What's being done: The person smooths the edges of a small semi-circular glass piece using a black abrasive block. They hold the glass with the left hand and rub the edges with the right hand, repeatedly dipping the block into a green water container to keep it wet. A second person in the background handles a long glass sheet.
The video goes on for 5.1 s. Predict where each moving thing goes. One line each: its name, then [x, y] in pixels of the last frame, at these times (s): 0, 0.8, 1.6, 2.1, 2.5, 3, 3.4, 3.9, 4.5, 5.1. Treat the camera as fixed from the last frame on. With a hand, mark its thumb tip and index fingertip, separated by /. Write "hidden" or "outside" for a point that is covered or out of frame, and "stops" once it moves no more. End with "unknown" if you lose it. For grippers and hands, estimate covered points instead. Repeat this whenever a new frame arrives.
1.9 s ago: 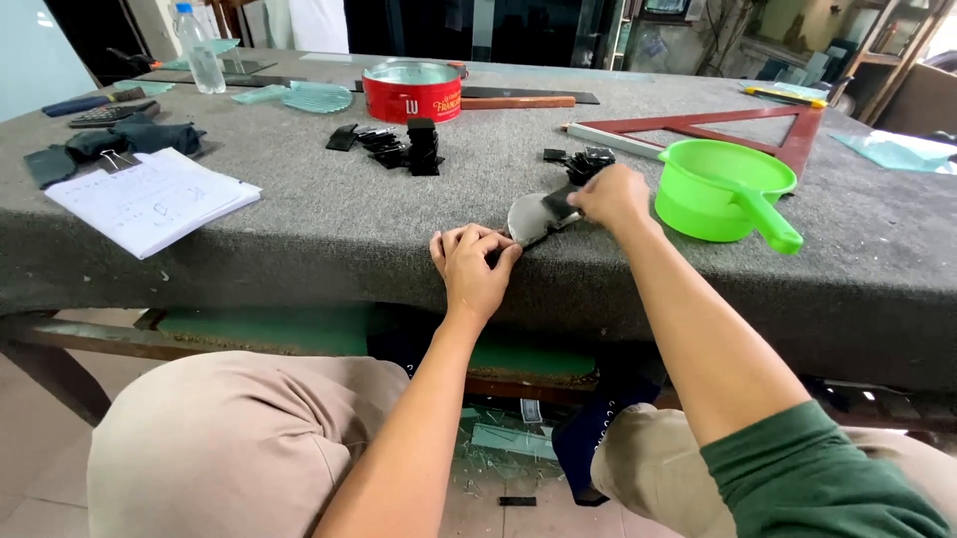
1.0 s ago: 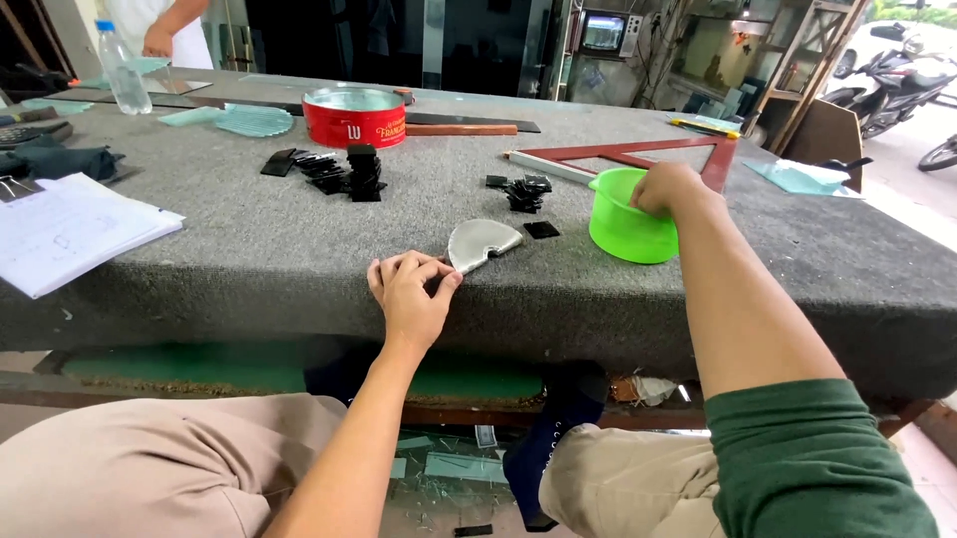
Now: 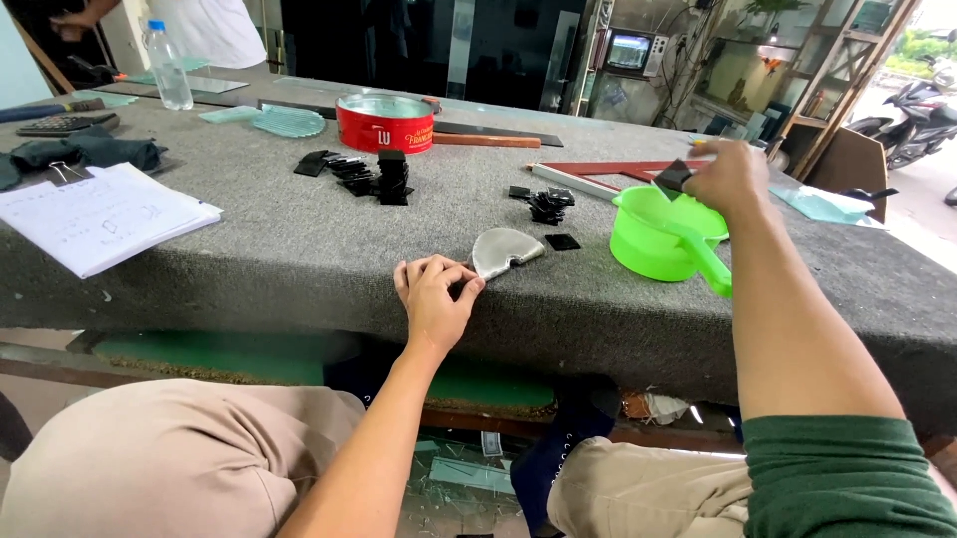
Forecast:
small black glass square: [673, 179] [654, 200] [649, 205] [641, 168] [561, 226] hidden hidden hidden hidden hidden
small black glass square: hidden hidden hidden hidden hidden hidden hidden [388, 192] [564, 195] [633, 208]
left hand: [480, 282]/[474, 285] [481, 283]/[474, 287] [482, 279]/[475, 283] [482, 277]/[476, 284] [462, 267]/[453, 275] [426, 249]/[404, 236] [401, 204]/[384, 177] [388, 201]/[376, 196] [557, 218]/[551, 169] [490, 223]/[457, 206]
right hand: [686, 188]/[687, 158] [667, 201]/[667, 182] [658, 197]/[653, 189] [654, 171]/[654, 162] [575, 225]/[565, 224] [557, 222]/[551, 219] [542, 193]/[539, 192] [585, 233]/[581, 229] [591, 177]/[588, 195] [638, 196]/[646, 189]

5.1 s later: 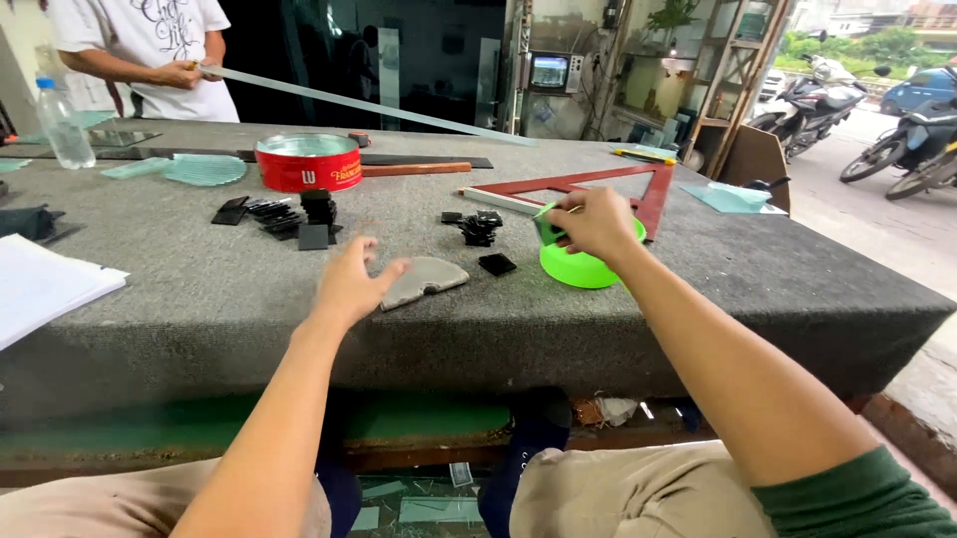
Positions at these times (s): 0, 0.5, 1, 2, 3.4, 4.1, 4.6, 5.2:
small black glass square: [549, 227] [567, 212] [585, 198] [600, 208] [428, 281] [452, 269] [454, 266] [437, 279]
left hand: [408, 259]/[375, 244] [413, 297]/[380, 291] [403, 316]/[389, 295] [400, 310]/[389, 305] [408, 314]/[397, 317] [414, 314]/[401, 317] stops
right hand: [551, 216]/[559, 208] [590, 247]/[584, 241] [596, 197]/[597, 185] [608, 196]/[617, 199] [425, 276]/[437, 266] [453, 266]/[459, 255] [458, 257]/[465, 248] [435, 277]/[442, 264]

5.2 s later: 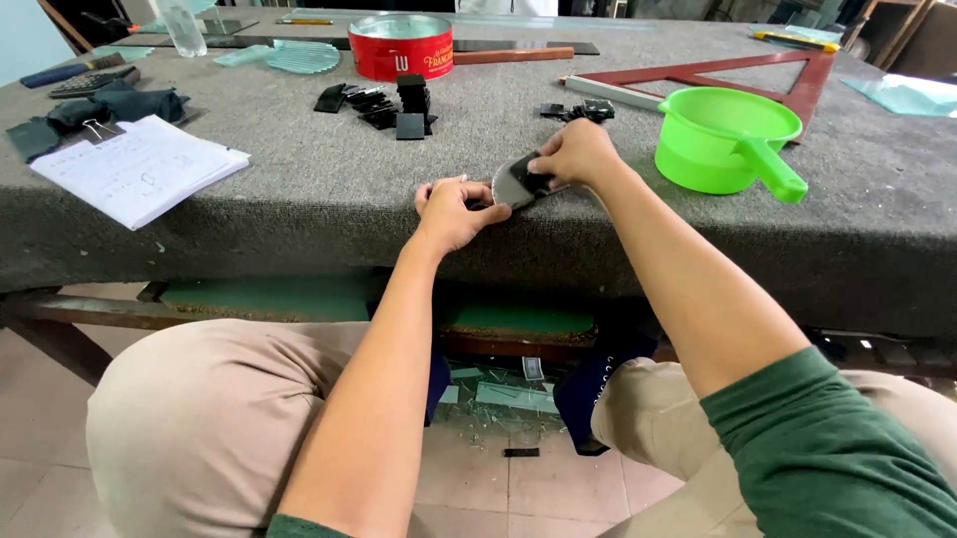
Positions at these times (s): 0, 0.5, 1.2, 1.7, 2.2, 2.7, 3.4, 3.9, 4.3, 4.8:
grey half-round grinding stone: [520, 184] [524, 178] [506, 182] [501, 183] [506, 182] [503, 186] [491, 193] [494, 194] [516, 184] [534, 180]
small black glass square: [532, 173] [539, 154] hidden hidden [519, 176] [508, 177] [494, 179] [496, 179] [524, 156] [566, 97]
left hand: [511, 208]/[499, 209] [512, 210]/[498, 210] [503, 210]/[493, 210] [501, 212]/[492, 210] [498, 211]/[488, 211] [499, 212]/[490, 215] [494, 217]/[486, 214] [497, 215]/[488, 213] [498, 212]/[489, 212] [500, 183]/[496, 191]
right hand: [532, 170]/[539, 157] [537, 156]/[546, 148] [529, 172]/[527, 179] [527, 178]/[532, 181] [531, 183]/[536, 182] [523, 181]/[529, 184] [508, 189]/[509, 193] [510, 189]/[508, 187] [534, 159]/[531, 159] [580, 96]/[580, 82]

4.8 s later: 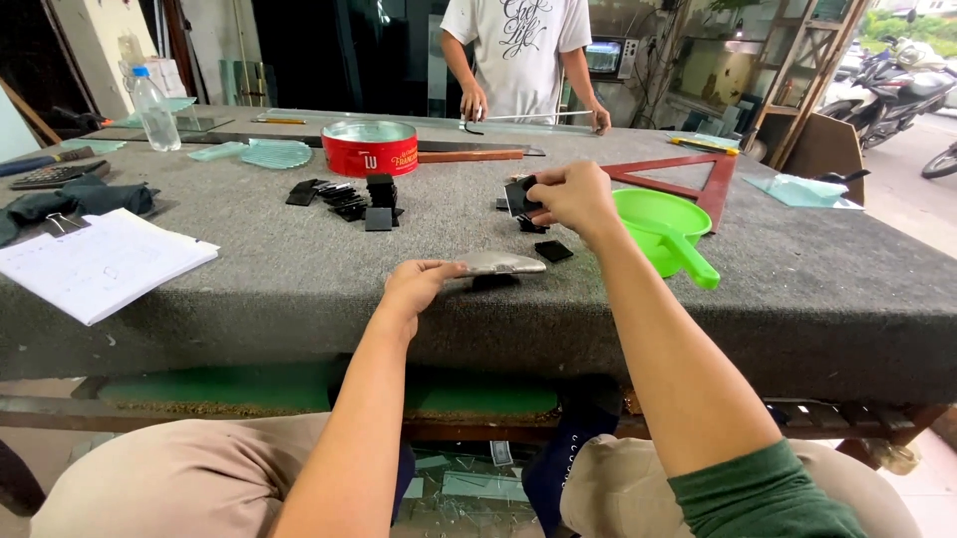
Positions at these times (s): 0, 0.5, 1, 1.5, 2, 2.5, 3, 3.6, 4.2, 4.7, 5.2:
grey half-round grinding stone: [498, 265] [498, 275] [496, 276] [490, 275] [477, 281] [480, 285] [493, 277] stops
small black glass square: [522, 196] [513, 260] [513, 259] hidden hidden hidden [506, 260] [501, 269] [506, 262] [542, 237] [508, 257]
left hand: [467, 267]/[464, 274] [476, 296]/[468, 304] [477, 300]/[466, 306] [472, 301]/[462, 307] [472, 298]/[462, 305] [477, 298]/[469, 298] stops
right hand: [534, 196]/[533, 184] [516, 255]/[526, 255] [519, 252]/[530, 247] [519, 243]/[520, 247] [477, 269]/[486, 272] [474, 273]/[484, 271] [507, 253]/[513, 250] [502, 263]/[506, 256] [503, 260]/[514, 258] [542, 229]/[551, 222] [517, 263]/[514, 246]

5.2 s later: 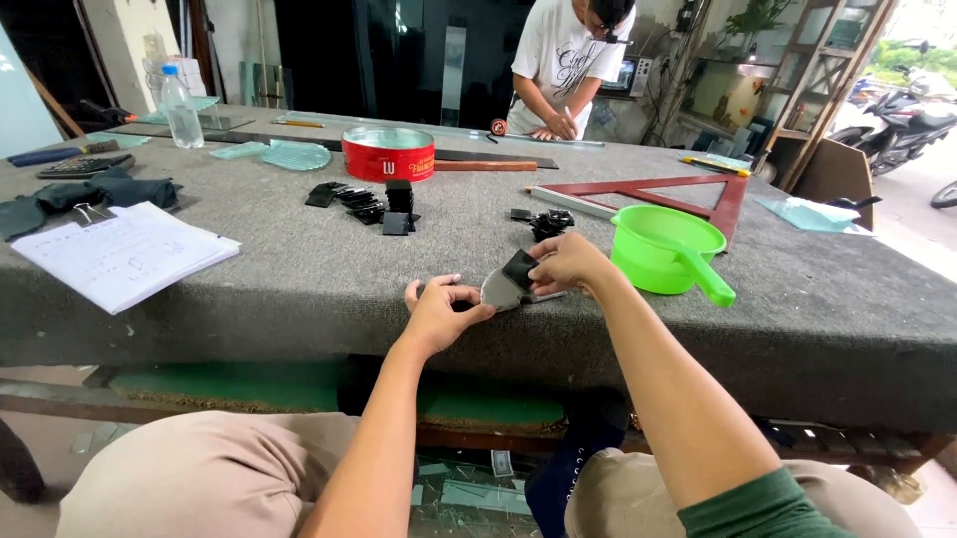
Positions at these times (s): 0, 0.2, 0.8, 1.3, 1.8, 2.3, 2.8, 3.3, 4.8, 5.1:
grey half-round grinding stone: [510, 288] [506, 291] [510, 288] [507, 289] [508, 286] [508, 287] [495, 292] [503, 288] [483, 290] [485, 297]
small black glass square: [522, 269] [518, 284] [533, 275] [514, 277] [523, 275] [531, 271] [499, 280] [525, 274] hidden [488, 282]
left hand: [495, 308]/[484, 314] [493, 309]/[481, 315] [491, 309]/[480, 317] [491, 311]/[482, 315] [489, 311]/[480, 314] [490, 312]/[480, 316] [488, 310]/[479, 313] [486, 313]/[478, 312] [476, 314]/[476, 312] [485, 314]/[477, 310]
right hand: [530, 275]/[529, 258] [519, 280]/[526, 275] [533, 269]/[554, 271] [512, 270]/[525, 274] [520, 275]/[538, 274] [534, 267]/[554, 266] [502, 272]/[515, 276] [523, 272]/[548, 271] [501, 288]/[502, 280] [497, 283]/[499, 287]

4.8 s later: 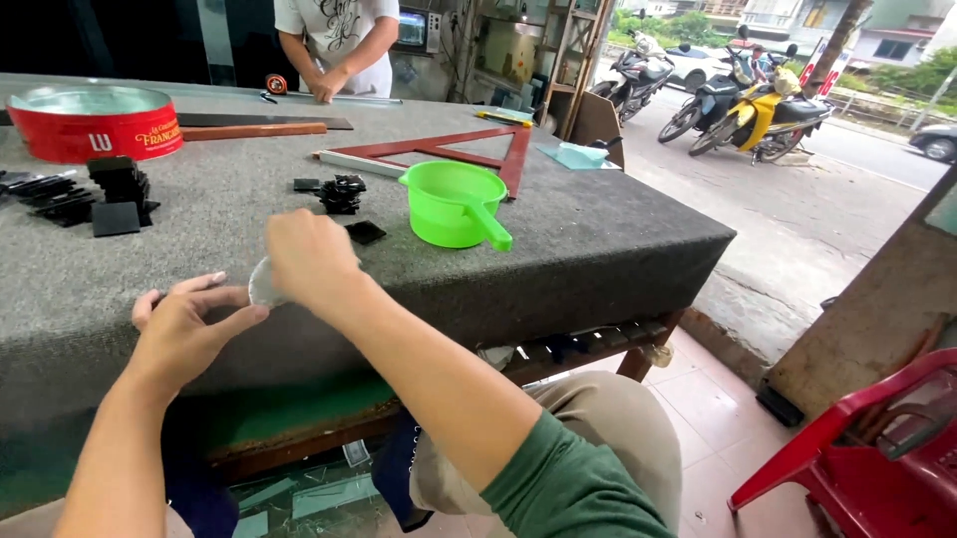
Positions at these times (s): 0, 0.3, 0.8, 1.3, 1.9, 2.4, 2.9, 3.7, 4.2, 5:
grey half-round grinding stone: [269, 282] [272, 291] [285, 280] [283, 279] [305, 272] [300, 280] [291, 285] [301, 275] [298, 277] hidden
small black glass square: hidden [271, 273] [291, 261] [300, 262] [322, 221] [319, 259] [307, 267] [262, 181] [387, 215] [368, 216]
right hand: [288, 277]/[288, 266] [284, 271]/[288, 275] [299, 270]/[304, 269] [312, 261]/[313, 270] [328, 230]/[334, 207] [323, 257]/[332, 244] [305, 264]/[322, 251] [260, 172]/[269, 178] [388, 208]/[388, 207] [379, 214]/[371, 210]

